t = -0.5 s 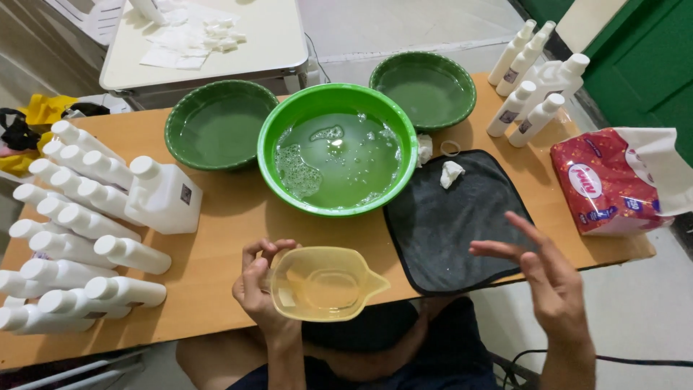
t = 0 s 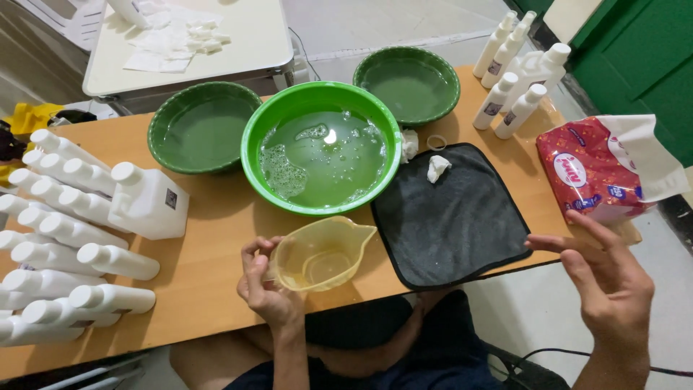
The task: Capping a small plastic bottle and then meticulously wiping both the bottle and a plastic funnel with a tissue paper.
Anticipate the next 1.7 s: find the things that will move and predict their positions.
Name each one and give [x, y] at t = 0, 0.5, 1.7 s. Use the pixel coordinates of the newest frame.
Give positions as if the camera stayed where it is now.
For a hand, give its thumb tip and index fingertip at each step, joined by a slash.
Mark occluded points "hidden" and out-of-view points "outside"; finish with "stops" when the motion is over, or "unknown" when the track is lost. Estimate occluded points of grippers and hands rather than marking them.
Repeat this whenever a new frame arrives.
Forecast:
yellow plastic measuring cup: [322, 256] [374, 232] [386, 256]
left hand: [263, 261]/[273, 252] [324, 272]/[335, 261] [412, 351]/[399, 311]
right hand: [563, 251]/[568, 211] [423, 328]/[404, 292] [409, 299]/[382, 313]

